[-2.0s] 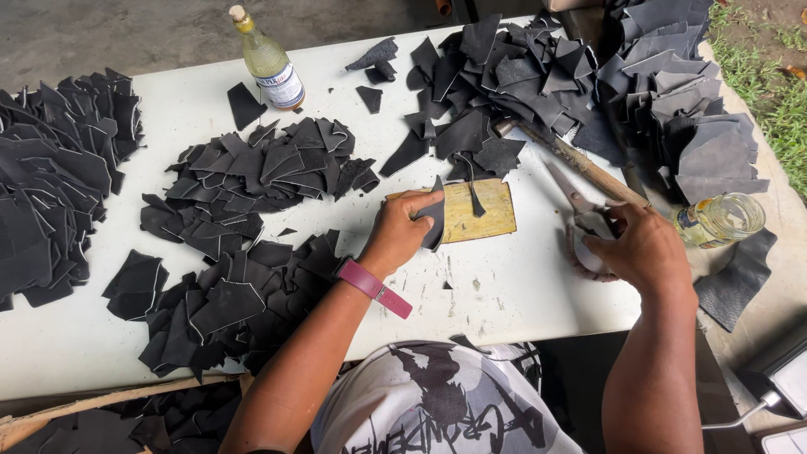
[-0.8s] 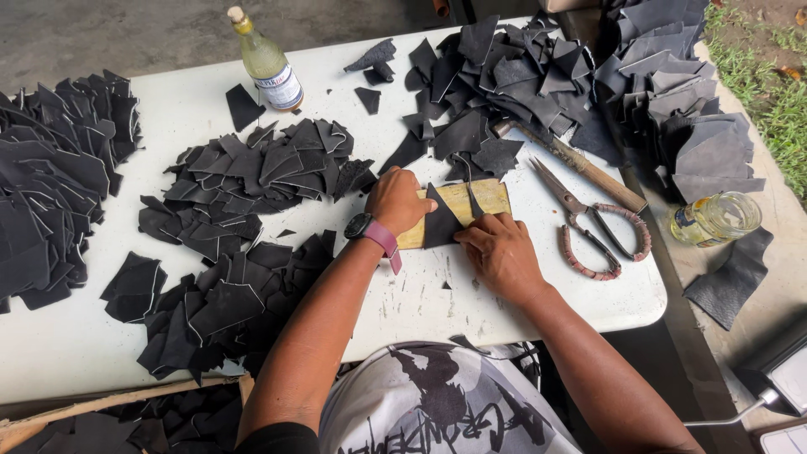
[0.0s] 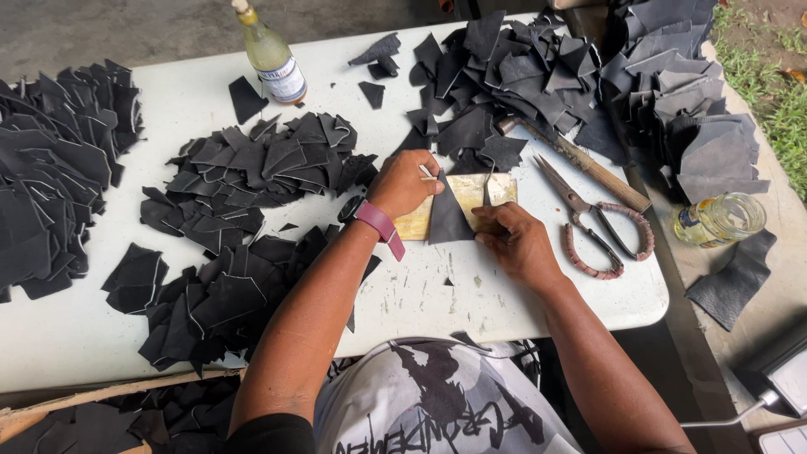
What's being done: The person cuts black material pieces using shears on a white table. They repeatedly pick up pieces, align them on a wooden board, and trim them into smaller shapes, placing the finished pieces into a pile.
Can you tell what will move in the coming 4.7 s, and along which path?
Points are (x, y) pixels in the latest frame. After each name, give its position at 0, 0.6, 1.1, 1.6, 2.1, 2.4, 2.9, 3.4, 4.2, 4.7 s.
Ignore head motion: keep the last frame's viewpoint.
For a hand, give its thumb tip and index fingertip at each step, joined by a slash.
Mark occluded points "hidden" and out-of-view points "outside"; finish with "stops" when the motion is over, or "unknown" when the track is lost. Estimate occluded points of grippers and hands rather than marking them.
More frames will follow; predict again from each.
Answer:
triangular black leather piece: (446, 214) (444, 213) (443, 213) (443, 214) (370, 247) (324, 282) hidden hidden hidden hidden
angular black leather piece: hidden hidden hidden hidden hidden hidden (457, 141) (437, 202) (442, 214) (330, 164)
left hand: (441, 186)/(433, 178) (439, 187)/(435, 173) (440, 187)/(437, 171) (438, 181)/(435, 173) (384, 210)/(379, 209) (342, 251)/(340, 244) (433, 160)/(423, 141) (428, 191)/(434, 182) (429, 201)/(424, 192) (321, 137)/(313, 120)
right hand: (478, 238)/(475, 213) (475, 238)/(471, 212) (474, 238)/(473, 210) (473, 239)/(473, 210) (494, 198)/(491, 190) (463, 144)/(481, 98) (484, 155)/(484, 144) (502, 150)/(502, 150) (482, 181)/(488, 159) (468, 151)/(467, 122)

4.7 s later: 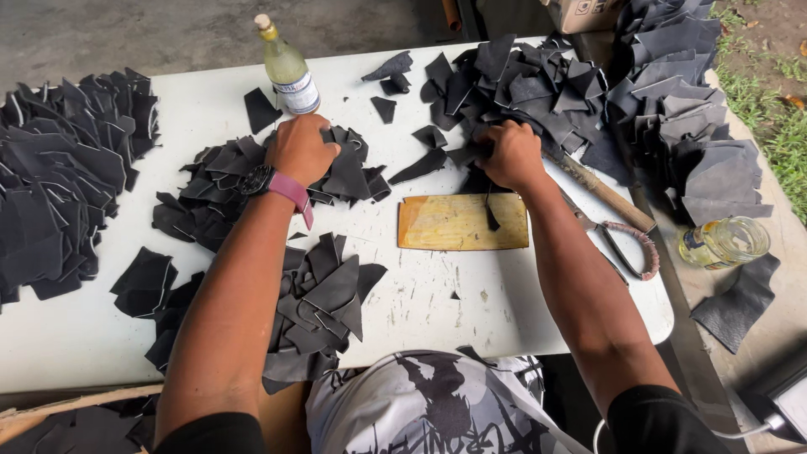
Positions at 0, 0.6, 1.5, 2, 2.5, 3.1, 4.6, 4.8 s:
notched black leather piece: hidden (447, 204) (454, 206) (468, 210) (459, 211) (456, 209) (484, 192) (490, 204)
left hand: (338, 147)/(330, 131) (434, 205)/(436, 193) (448, 182)/(454, 175) (462, 188)/(468, 181) (459, 174)/(459, 173) (438, 191)/(434, 188) (491, 178)/(484, 136) (470, 215)/(473, 189)
right hand: (479, 165)/(478, 137) (483, 238)/(487, 194) (484, 211)/(480, 186) (486, 211)/(486, 161) (480, 208)/(479, 172) (481, 198)/(481, 170) (497, 202)/(490, 181) (494, 194)/(489, 182)

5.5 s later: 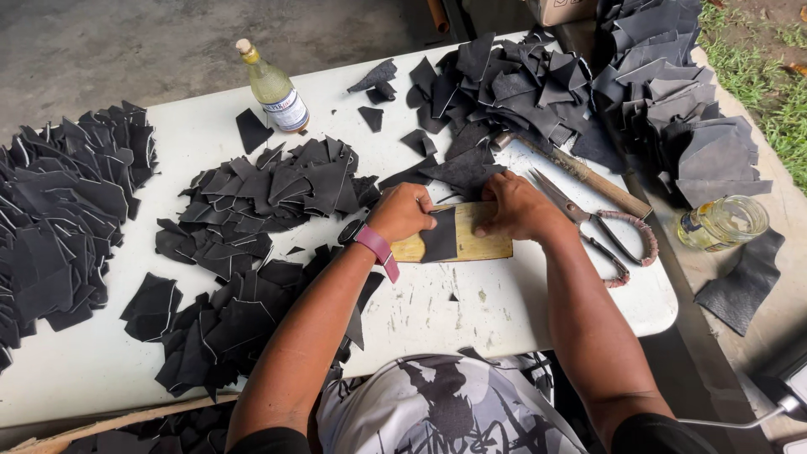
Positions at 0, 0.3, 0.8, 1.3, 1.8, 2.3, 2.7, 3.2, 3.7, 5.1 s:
yellowish wooden board: (450, 233) (442, 230) (439, 250) (439, 250) (441, 247) (435, 240) (431, 237) (427, 238) (437, 201) (440, 195)
notched black leather piece: (440, 236) (436, 231) (348, 188) (334, 178) (334, 178) (334, 178) (334, 178) (334, 178) hidden hidden
large triangular black leather piece: hidden hidden (452, 180) (464, 195) (429, 216) (426, 227) (425, 228) (413, 228) (414, 198) (431, 206)
left hand: (434, 224)/(428, 211) (429, 214)/(424, 203) (342, 166)/(341, 159) (456, 201)/(453, 189) (416, 202)/(417, 199) (415, 213)/(412, 201) (412, 213)/(412, 204) (404, 210)/(403, 200) (396, 192)/(394, 185) (415, 203)/(400, 205)
right hand: (479, 233)/(488, 196) (470, 220)/(480, 198) (477, 197)/(482, 177) (467, 181)/(470, 176) (470, 243)/(475, 211) (460, 206)/(464, 192) (459, 209)/(465, 172) (459, 205)/(449, 182) (478, 180)/(475, 164) (485, 176)/(482, 160)

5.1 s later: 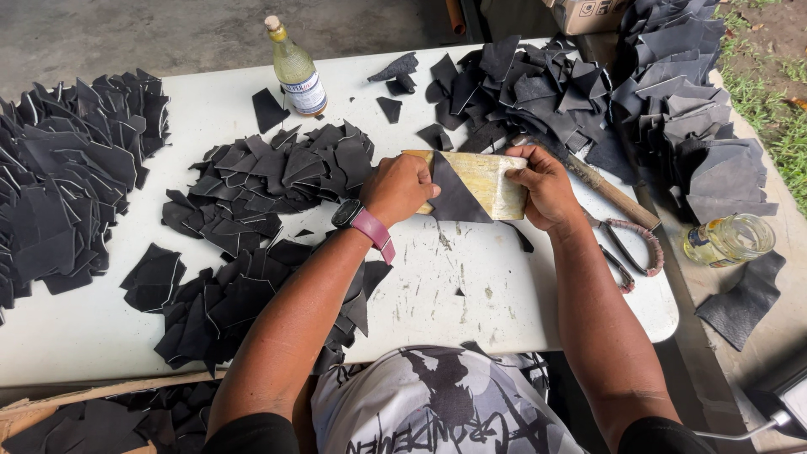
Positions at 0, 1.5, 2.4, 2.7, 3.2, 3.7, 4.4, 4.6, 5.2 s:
yellowish wooden board: (463, 185) (452, 211) (449, 213) (449, 213) (448, 213) (459, 243) stops
large triangular black leather piece: (454, 195) (448, 198) (444, 200) (444, 200) (443, 201) (351, 173) (332, 173) stops
long tapered black leather piece: hidden hidden hidden hidden hidden (485, 183) (446, 181) (451, 226) (453, 252)
left hand: (438, 190)/(422, 191) (448, 178)/(440, 170) (444, 134)/(443, 166) (442, 132)/(442, 166) (449, 182)/(446, 174) (353, 155)/(354, 149) (438, 184)/(442, 163) (454, 205)/(453, 191) (458, 227)/(454, 221)
right hand: (509, 172)/(508, 155) (486, 187)/(490, 172) (479, 184)/(487, 175) (478, 184)/(486, 175) (477, 185)/(487, 176) (488, 210)/(492, 203) (446, 196)/(453, 183) (476, 203)/(471, 200) (471, 239)/(470, 206)

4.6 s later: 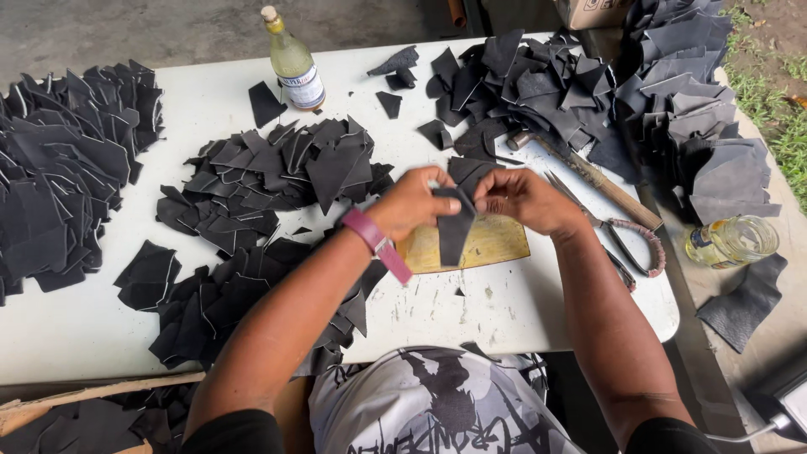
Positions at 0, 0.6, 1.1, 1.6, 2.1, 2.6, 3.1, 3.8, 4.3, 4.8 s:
yellowish wooden board: (463, 241) (463, 241) (458, 246) (458, 245) (464, 209) (469, 186) (471, 191) (473, 204) (472, 206) (479, 213)
long tapered black leather piece: (454, 227) (455, 253) (454, 239) (453, 236) (447, 179) (473, 194) (471, 193) (470, 207) (467, 207) (449, 246)
left hand: (457, 206)/(456, 192) (460, 228)/(456, 221) (462, 214)/(459, 206) (462, 213)/(459, 205) (434, 198)/(423, 193) (448, 210)/(439, 210) (448, 214)/(431, 210) (455, 230)/(450, 217) (451, 227)/(443, 211) (424, 244)/(430, 233)
right hand: (479, 204)/(475, 201) (474, 241)/(473, 206) (478, 241)/(476, 198) (471, 231)/(478, 195) (485, 196)/(487, 181) (508, 174)/(501, 175) (491, 198)/(499, 184) (484, 216)/(501, 179) (492, 194)/(500, 181) (502, 196)/(499, 186)

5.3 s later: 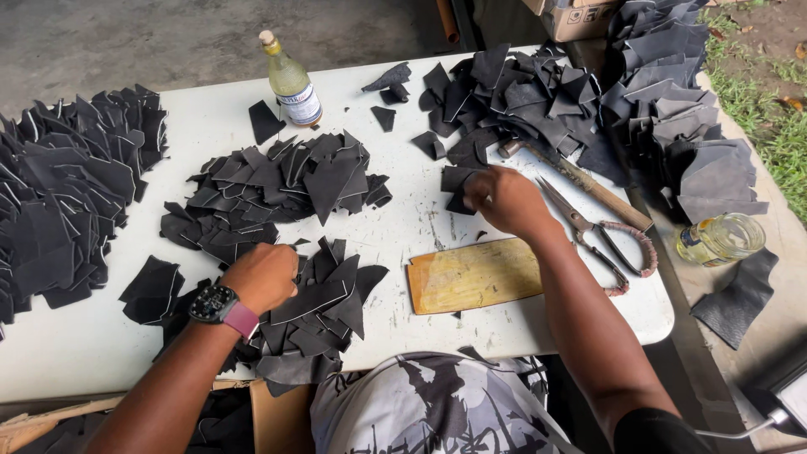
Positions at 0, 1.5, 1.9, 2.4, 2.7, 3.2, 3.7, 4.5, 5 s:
long tapered black leather piece: (308, 300) (308, 283) stops
curved black leather piece: (459, 184) (378, 163) (366, 142) (366, 142) (366, 142) hidden hidden hidden hidden
small four-sided black leather piece: hidden (458, 190) (405, 180) (396, 197) (392, 206) (392, 206) (392, 206) (401, 190) (383, 185)
thin black leather trimming: hidden (431, 236) (431, 231) (412, 234) hidden hidden hidden hidden hidden
left hand: (291, 288)/(287, 275) (357, 171)/(353, 161) (404, 204)/(398, 188) (430, 191)/(424, 176) (389, 184)/(385, 180) (412, 92)/(415, 101) (416, 79)/(388, 60) (415, 192)/(405, 161) (407, 196)/(385, 155)
right hand: (468, 206)/(466, 192) (466, 178)/(465, 168) (460, 226)/(458, 222) (435, 239)/(435, 230) (522, 240)/(511, 239) (495, 195)/(487, 170) (480, 185)/(455, 178) (448, 145)/(436, 104) (466, 192)/(454, 174)

